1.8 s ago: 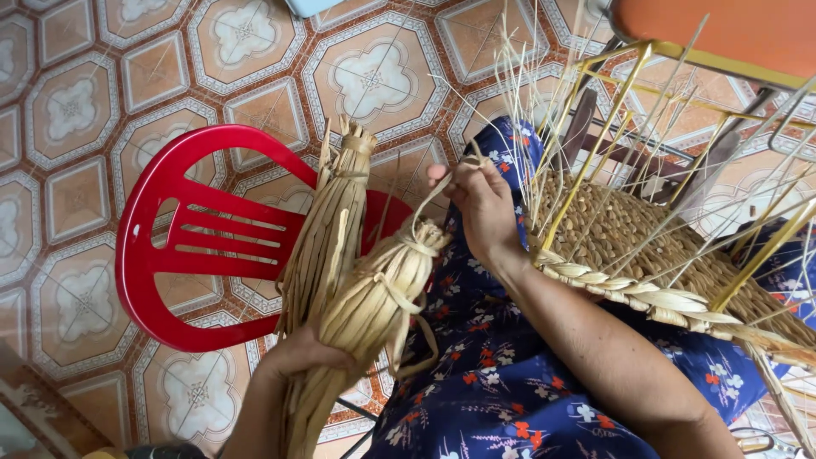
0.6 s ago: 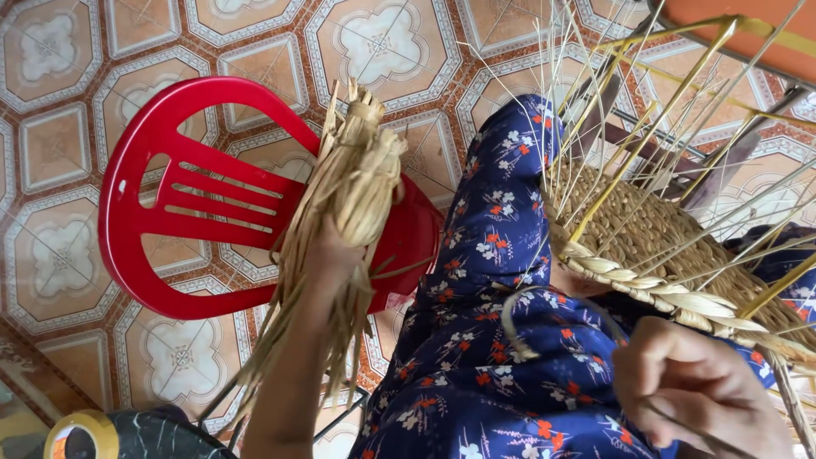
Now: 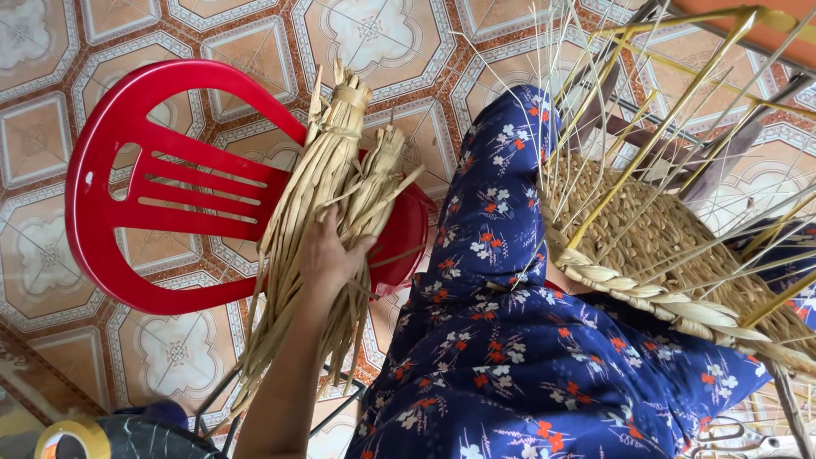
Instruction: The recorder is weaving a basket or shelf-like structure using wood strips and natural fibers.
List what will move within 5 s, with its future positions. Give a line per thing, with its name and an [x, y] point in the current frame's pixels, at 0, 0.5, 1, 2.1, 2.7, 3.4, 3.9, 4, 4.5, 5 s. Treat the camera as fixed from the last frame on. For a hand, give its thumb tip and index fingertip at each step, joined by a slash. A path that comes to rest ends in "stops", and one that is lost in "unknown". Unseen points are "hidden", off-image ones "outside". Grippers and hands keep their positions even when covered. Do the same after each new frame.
dried fiber stalk: [386, 198] [370, 191] [425, 197] [712, 436] [618, 377] [558, 323] [555, 334] [550, 330] [546, 333] [540, 335]
pointed dried fiber stalk: hidden hidden hidden hidden [331, 191] [218, 145] [280, 197] [259, 208] hidden hidden
left hand: [371, 239]/[328, 203] [369, 200]/[360, 191] [408, 220]/[420, 219] [553, 240]/[565, 227] [354, 187]/[346, 186] [222, 144]/[231, 138] [319, 188]/[314, 179] [337, 201]/[330, 195] [297, 172]/[287, 170] [361, 184]/[358, 181]

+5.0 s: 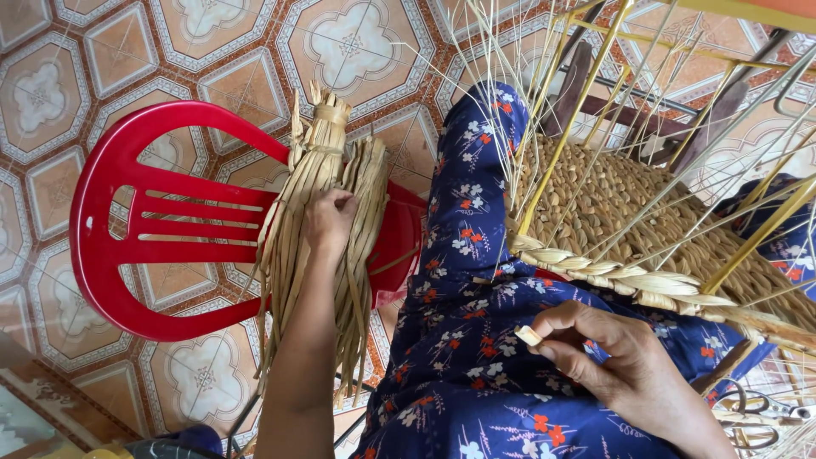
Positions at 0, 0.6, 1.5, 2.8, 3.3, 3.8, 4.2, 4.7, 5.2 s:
partly woven basket with yellow frame: [631, 201] [631, 201] [631, 201] [618, 177] [613, 175] [618, 181] stops
dried fiber stalk: [529, 337] [538, 320] [648, 318] outside outside hidden hidden hidden hidden
dried fiber stalk: [340, 201] [327, 187] [586, 309] outside outside hidden hidden hidden hidden
left hand: [352, 201]/[349, 198] [326, 200]/[324, 189] [584, 325]/[578, 306] [736, 323]/[752, 323] [763, 312]/[760, 304] [780, 314]/[786, 294] [775, 320]/[781, 309] [765, 328]/[803, 320] [755, 306]/[759, 301]
right hand: [548, 354]/[540, 334] [554, 341]/[545, 322] [676, 308]/[666, 273] [814, 334]/outside [781, 333]/[805, 316] outside outside [770, 330]/[796, 306] outside

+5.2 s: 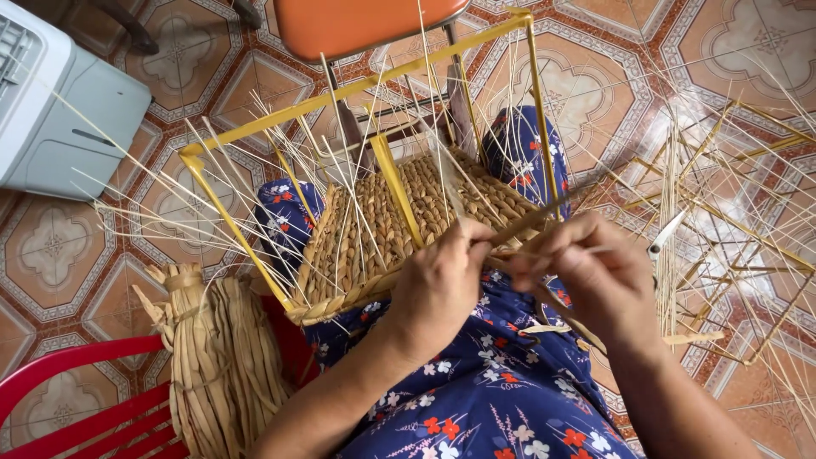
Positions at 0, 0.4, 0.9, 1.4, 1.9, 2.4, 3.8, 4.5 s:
left hand: [487, 247]/[484, 243] [505, 244]/[506, 236] [492, 235]/[495, 228] [508, 260]/[512, 248] [508, 246]/[496, 237] [504, 238]/[494, 233] [519, 236]/[512, 224] [522, 250]/[514, 241]
right hand: [569, 244]/[555, 244] [545, 247]/[556, 217] [543, 289]/[572, 248] [533, 270]/[523, 248] [535, 260]/[525, 239] [578, 227]/[570, 229] [567, 273]/[560, 258] [522, 217]/[537, 203]

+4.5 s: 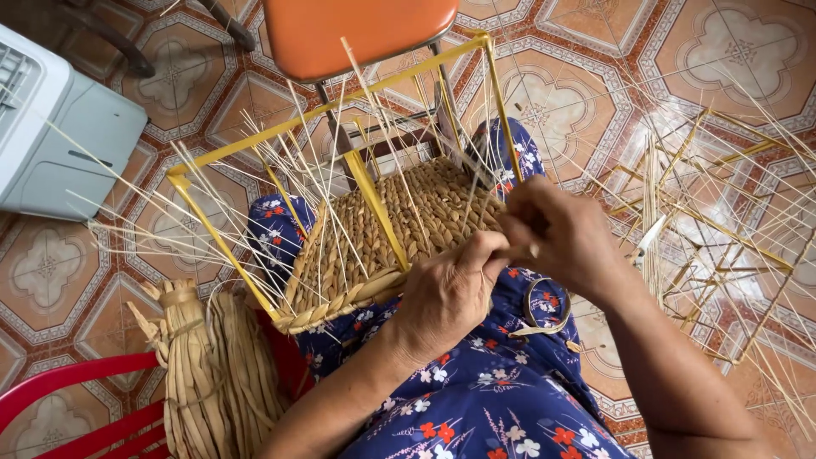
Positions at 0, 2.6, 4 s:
partly woven basket with yellow frame: [379, 217] [383, 218] [368, 232]
long dried fiber stalk: hidden [187, 382] [718, 277]
left hand: [506, 255]/[498, 247] [181, 387]/[186, 369] [516, 265]/[512, 253]
right hand: [507, 224]/[521, 210] [551, 311]/[531, 280] [545, 257]/[548, 243]

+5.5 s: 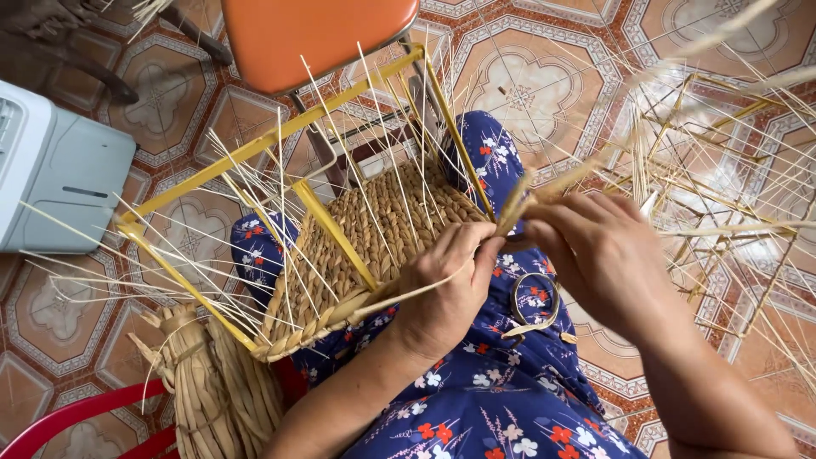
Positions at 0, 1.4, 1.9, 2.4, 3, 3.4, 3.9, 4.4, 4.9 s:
partly woven basket with yellow frame: [344, 236] [372, 230] [381, 223] [377, 233] [381, 232] [386, 228] [263, 217] [320, 167] [415, 201]
left hand: [497, 241]/[492, 234] [487, 227]/[490, 215] [494, 228]/[499, 215] [493, 234]/[491, 223] [504, 204]/[488, 200] [503, 208]/[491, 197] [303, 173]/[279, 179] [131, 320]/[102, 325] [289, 305]/[290, 285]
right hand: [528, 227]/[531, 213] [562, 165]/[548, 172] [539, 257]/[534, 223] [547, 233]/[535, 229] [515, 207]/[510, 202] [511, 203]/[503, 189] [470, 186]/[475, 162] [512, 105]/[492, 113] [548, 180]/[550, 171]

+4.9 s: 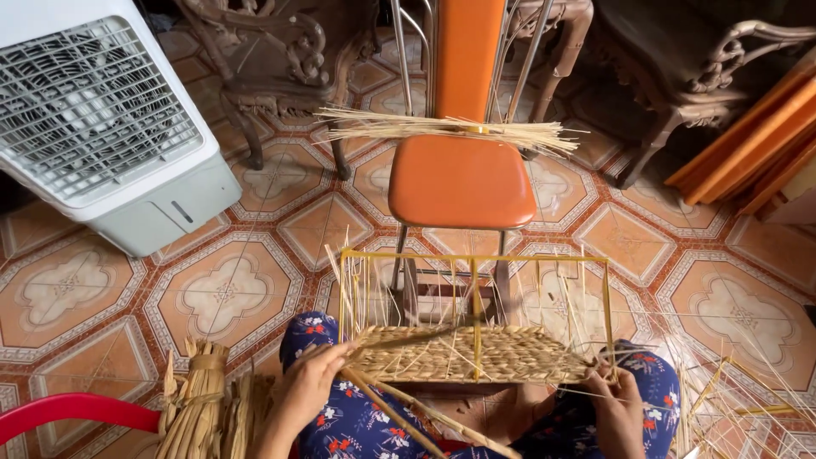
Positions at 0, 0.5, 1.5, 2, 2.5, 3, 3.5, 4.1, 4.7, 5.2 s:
left hand: [345, 357]/[354, 341] [350, 364]/[351, 356] [342, 343]/[345, 339] [340, 338]/[341, 333] [340, 338]/[339, 330] [337, 338]/[335, 331] [348, 337]/[351, 340] [347, 336]/[360, 332] [351, 340]/[359, 333] [363, 336]/[360, 334]
right hand: [598, 373]/[599, 366] [597, 378]/[607, 370] [558, 390]/[571, 361] [387, 367]/[378, 360] [363, 348]/[378, 341] [347, 337]/[350, 331] [340, 350]/[337, 345] [406, 361]/[388, 350] [409, 364]/[399, 356] [409, 417]/[391, 379]

